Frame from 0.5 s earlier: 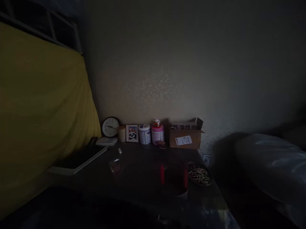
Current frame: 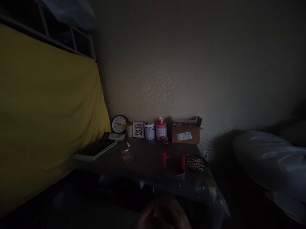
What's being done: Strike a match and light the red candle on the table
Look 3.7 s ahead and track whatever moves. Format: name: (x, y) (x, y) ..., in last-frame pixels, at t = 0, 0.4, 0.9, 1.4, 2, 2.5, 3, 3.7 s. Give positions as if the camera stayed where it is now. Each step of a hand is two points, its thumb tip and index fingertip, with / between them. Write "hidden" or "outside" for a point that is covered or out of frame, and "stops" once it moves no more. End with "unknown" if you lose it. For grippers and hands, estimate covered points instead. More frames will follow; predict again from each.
small brown matchbox: hidden (156, 209) (157, 209) (160, 212) (161, 221) (161, 228) (161, 228) outside
left hand: (153, 198)/(156, 201) (154, 200)/(160, 201) (155, 202)/(162, 201) (158, 204)/(164, 199) (157, 207)/(164, 208) (160, 212)/(166, 218) (159, 217)/(165, 219) (159, 218)/(165, 221)
right hand: (160, 217)/(157, 205) (160, 218)/(155, 204) (162, 219)/(155, 203) (163, 216)/(156, 202) (169, 205)/(165, 205) (168, 213)/(167, 217) (168, 216)/(169, 221) (170, 218)/(169, 224)

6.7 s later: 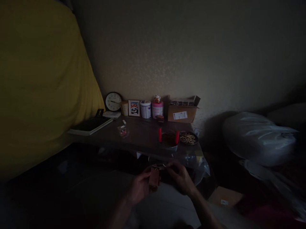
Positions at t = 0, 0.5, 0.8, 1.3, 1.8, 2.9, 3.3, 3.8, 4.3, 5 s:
small brown matchbox: (154, 178) (154, 175) (154, 175) (153, 172) (153, 172) (153, 173) (153, 173) (155, 171) stops
right hand: (168, 167)/(167, 167) (165, 168)/(167, 169) (165, 169)/(167, 169) (164, 170)/(165, 171) (163, 169)/(161, 170) (155, 181)/(155, 166) (156, 179)/(155, 168) (158, 175)/(157, 166) (158, 176)/(157, 168) (165, 168)/(163, 166)

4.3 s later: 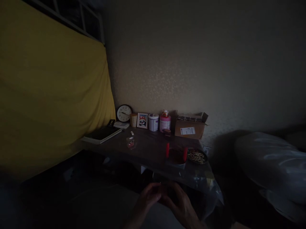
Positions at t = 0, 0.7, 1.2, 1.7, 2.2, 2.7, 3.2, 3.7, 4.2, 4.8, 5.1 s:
small brown matchbox: (163, 190) (162, 190) (162, 189) (162, 189) (161, 189) (160, 181) (161, 182) stops
wooden match: hidden hidden (172, 185) (171, 184) (171, 185) (179, 173) hidden hidden hidden hidden hidden
left hand: (160, 194)/(161, 186) (160, 192)/(162, 188) (160, 192)/(162, 188) (160, 191)/(162, 188) (160, 192)/(162, 189) (160, 180)/(161, 178) (162, 180)/(165, 178) (161, 182)/(164, 180) (162, 182)/(166, 180) (162, 181)/(165, 179) (164, 179)/(165, 178)
right hand: (165, 196)/(164, 187) (173, 187)/(170, 185) (176, 185)/(173, 186) (176, 186)/(173, 186) (176, 184)/(173, 186) (184, 173)/(182, 174) (172, 186)/(168, 183) (172, 187)/(167, 184) (174, 187)/(168, 185) (175, 187)/(169, 182) (178, 188)/(171, 184)

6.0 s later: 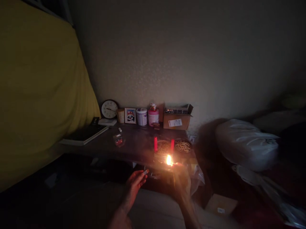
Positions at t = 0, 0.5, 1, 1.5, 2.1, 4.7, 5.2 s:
wooden match: (169, 165) (169, 164) (167, 161) (166, 155) (162, 147) (157, 137) (157, 137)

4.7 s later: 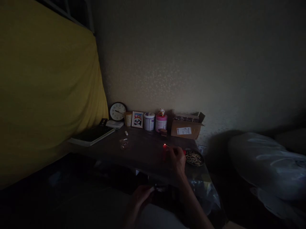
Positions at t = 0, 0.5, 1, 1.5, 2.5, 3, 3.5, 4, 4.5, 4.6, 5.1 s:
small brown matchbox: (151, 190) (150, 189) (150, 191) (150, 191) (151, 191) (151, 191) (156, 190) (156, 195) stops
wooden match: (167, 146) (167, 146) (168, 146) (204, 166) (192, 153) hidden hidden hidden hidden hidden hidden
right hand: (170, 148)/(170, 149) (170, 148)/(170, 149) (172, 148)/(171, 149) (203, 168)/(203, 168) (193, 152)/(192, 153) (196, 161)/(194, 161) (159, 198)/(156, 195) (158, 199)/(156, 199) (157, 200)/(157, 202) (157, 200)/(157, 202) (158, 199)/(157, 197)

